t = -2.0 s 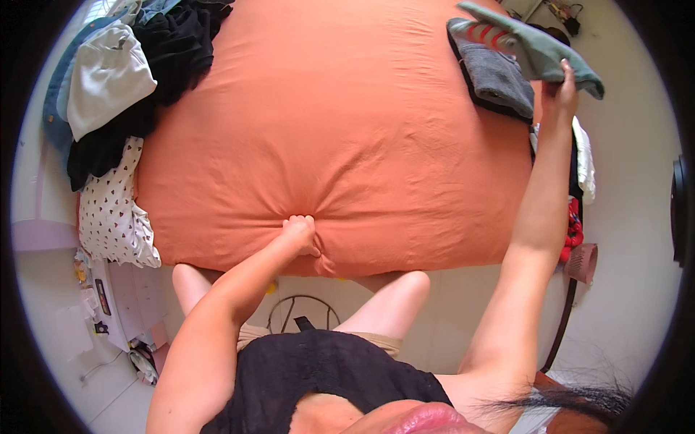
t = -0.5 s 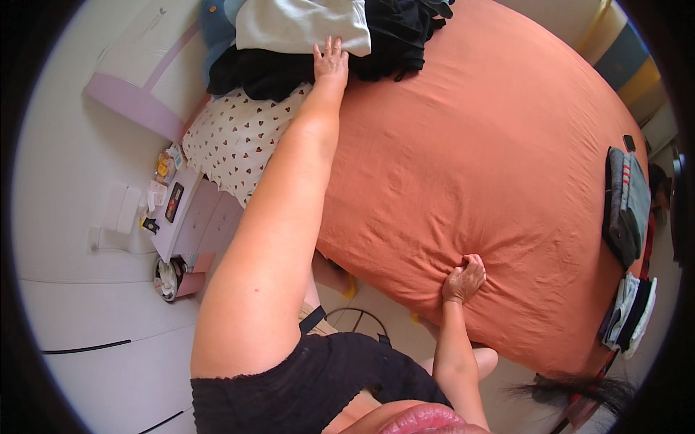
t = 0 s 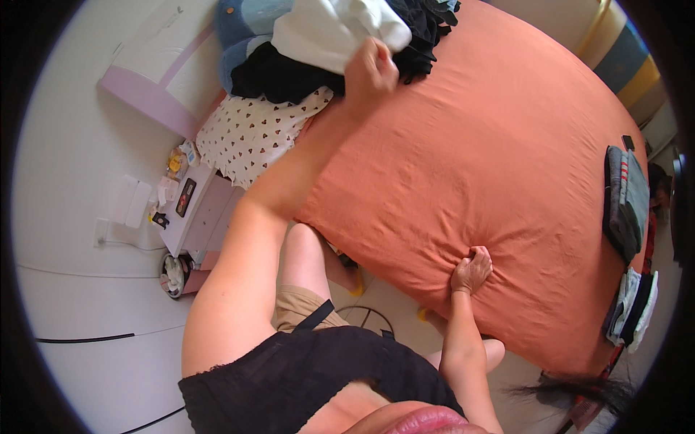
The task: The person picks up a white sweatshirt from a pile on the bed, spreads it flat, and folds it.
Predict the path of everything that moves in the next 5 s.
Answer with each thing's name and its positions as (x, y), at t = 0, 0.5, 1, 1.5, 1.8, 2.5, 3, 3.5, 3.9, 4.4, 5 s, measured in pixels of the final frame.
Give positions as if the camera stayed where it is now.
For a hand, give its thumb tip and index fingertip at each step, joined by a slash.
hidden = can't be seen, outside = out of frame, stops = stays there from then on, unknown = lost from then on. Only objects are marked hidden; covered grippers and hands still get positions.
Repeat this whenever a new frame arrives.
white sweatshirt: (335, 33) (419, 204) (419, 213) (441, 219) (429, 336) (410, 326) (422, 310) (425, 313) (437, 332) (470, 277) (502, 204)
left hand: (388, 59)/(384, 60) (412, 248)/(424, 222) (427, 179)/(431, 150) (374, 40)/(372, 36) (231, 93)/(240, 82) (345, 259)/(348, 248) (390, 257)/(399, 237) (377, 231)/(380, 222) (334, 107)/(334, 96) unknown
right hand: (469, 259)/(474, 249) (473, 249)/(480, 241) (465, 271)/(472, 261) (537, 256)/(531, 254) (643, 316)/(636, 304) (521, 334)/(531, 326) (515, 313)/(524, 296) (531, 313)/(536, 311) (628, 325)/(631, 318) unknown

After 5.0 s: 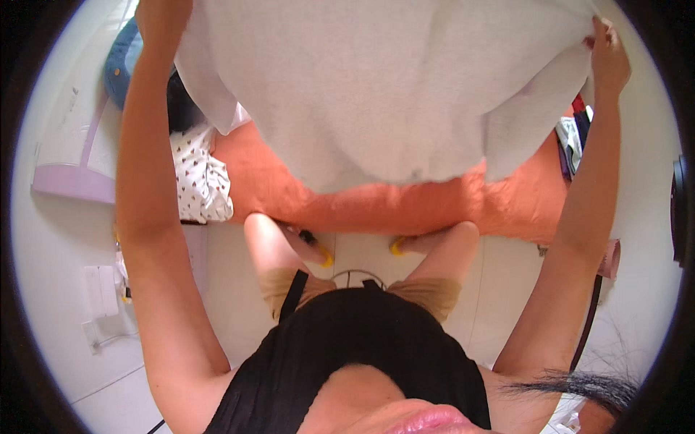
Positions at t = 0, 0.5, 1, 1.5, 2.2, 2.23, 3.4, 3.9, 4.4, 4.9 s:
white sweatshirt: (380, 87) (394, 140) (388, 171) (386, 174) (386, 169) (388, 170) (380, 234) (382, 218) (403, 191) (373, 206)
left hand: outside (293, 191)/(296, 185) (365, 237)/(369, 232) (341, 231)/(341, 221) (326, 211)/(325, 205) (330, 212)/(328, 206) (416, 229)/(448, 204) (381, 188)/(385, 172) (222, 75)/(239, 65) (243, 212)/(237, 209)
right hand: (591, 19)/(593, 20) (495, 191)/(495, 190) (447, 221)/(445, 212) (409, 242)/(411, 237) (376, 245)/(373, 249) (377, 244)/(373, 249) (347, 303)/(335, 296) (373, 309)/(365, 301) (522, 221)/(525, 198) (502, 186)/(499, 150)

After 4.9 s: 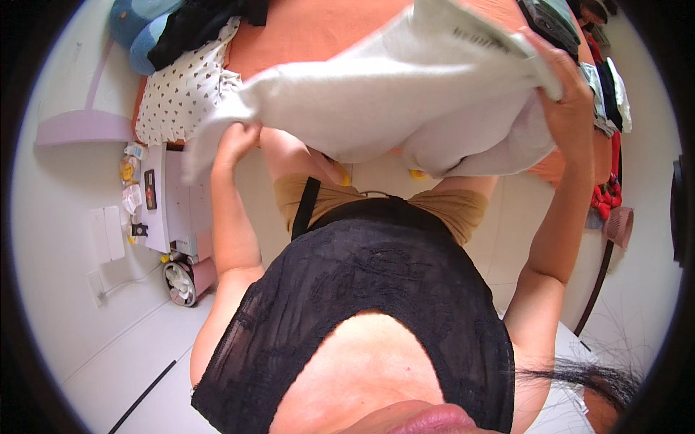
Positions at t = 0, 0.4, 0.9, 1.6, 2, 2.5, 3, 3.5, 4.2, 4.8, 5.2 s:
white sweatshirt: (402, 98) (411, 119) (424, 103) (388, 84) (421, 19) (433, 30) (422, 40) (418, 45) (414, 55) (417, 63) (418, 65)
left hand: (257, 122)/(250, 122) (362, 110)/(354, 72) (314, 54)/(316, 54) outside unknown
right hand: (538, 81)/(533, 38) (511, 90)/(492, 40) (567, 100)/(567, 60) (595, 119)/(594, 111) unknown

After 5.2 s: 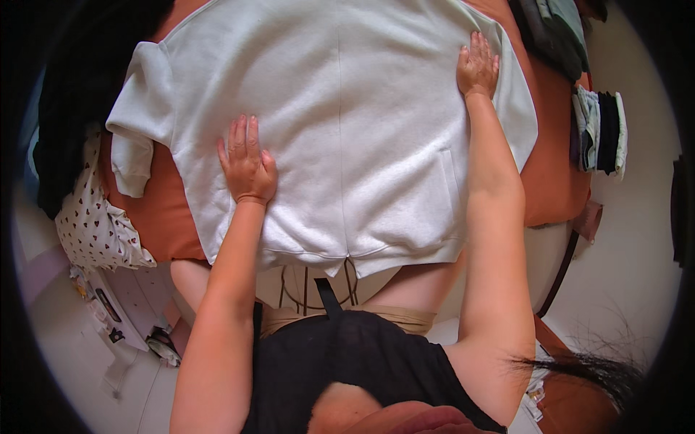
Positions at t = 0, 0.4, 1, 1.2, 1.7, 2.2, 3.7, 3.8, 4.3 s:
white sweatshirt: (339, 130) (337, 121) (335, 126) (338, 127) (335, 141) (318, 119) (312, 123) (310, 125) (331, 164)
left hand: (264, 152)/(255, 118) (265, 151)/(257, 118) (265, 157)/(257, 122) (267, 152)/(258, 119) (263, 147)/(254, 114) (268, 149)/(258, 116) (221, 111)/(222, 83) (209, 107)/(207, 79) (306, 161)/(306, 128)
right hand: (464, 49)/(475, 33) (371, 67)/(375, 38) outside (402, 15)/outside (416, 173)/(422, 145) (351, 106)/(366, 76) (342, 102)/(352, 71) stops

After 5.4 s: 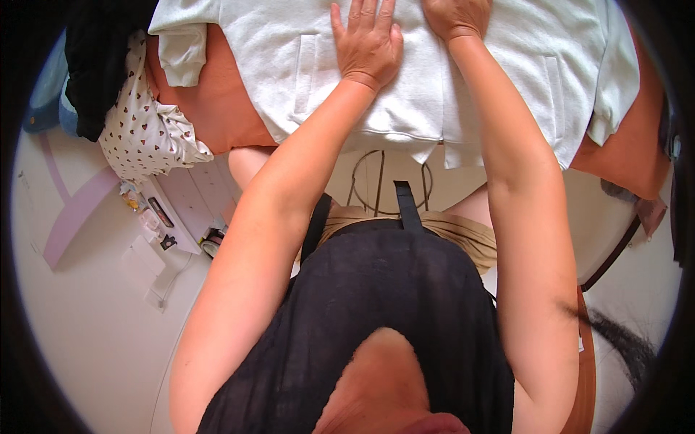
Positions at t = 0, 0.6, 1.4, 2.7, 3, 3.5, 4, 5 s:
white sweatshirt: (424, 49) (424, 49) (432, 47) (416, 15) (423, 12) (438, 12) (426, 21) outside
left hand: (397, 26)/outside (381, 28)/outside (385, 25)/outside unknown
right hand: outside (469, 36)/(469, 6) (538, 40)/(545, 16) (635, 130)/(634, 115) unknown

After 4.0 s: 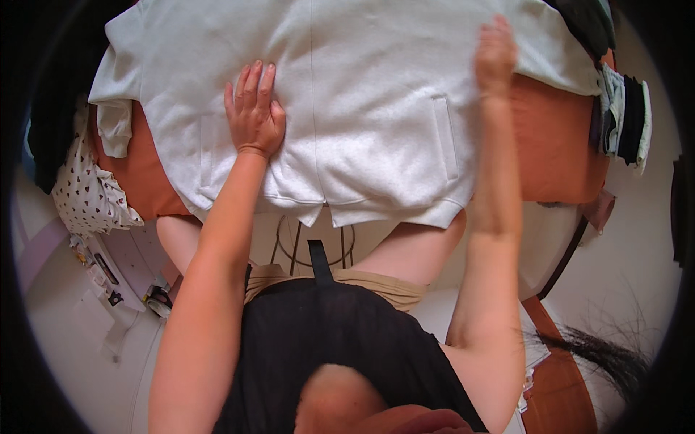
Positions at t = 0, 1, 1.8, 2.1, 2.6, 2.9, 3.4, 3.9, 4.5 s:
white sweatshirt: (315, 87) (293, 68) (293, 68) (300, 55) (293, 51) (296, 50) (324, 55) (323, 75) (323, 75)
left hand: (273, 103)/(274, 67) (294, 96)/(290, 61) (203, 95)/(182, 74) (124, 118)/(110, 128) (36, 156)/(32, 158) (116, 49)/(101, 38) (133, 74)/(127, 69) (262, 114)/(252, 81) (200, 151)/(174, 127)
right hand: (481, 29)/(491, 17) (355, 83)/(367, 52) (346, 69)/(366, 38) stops

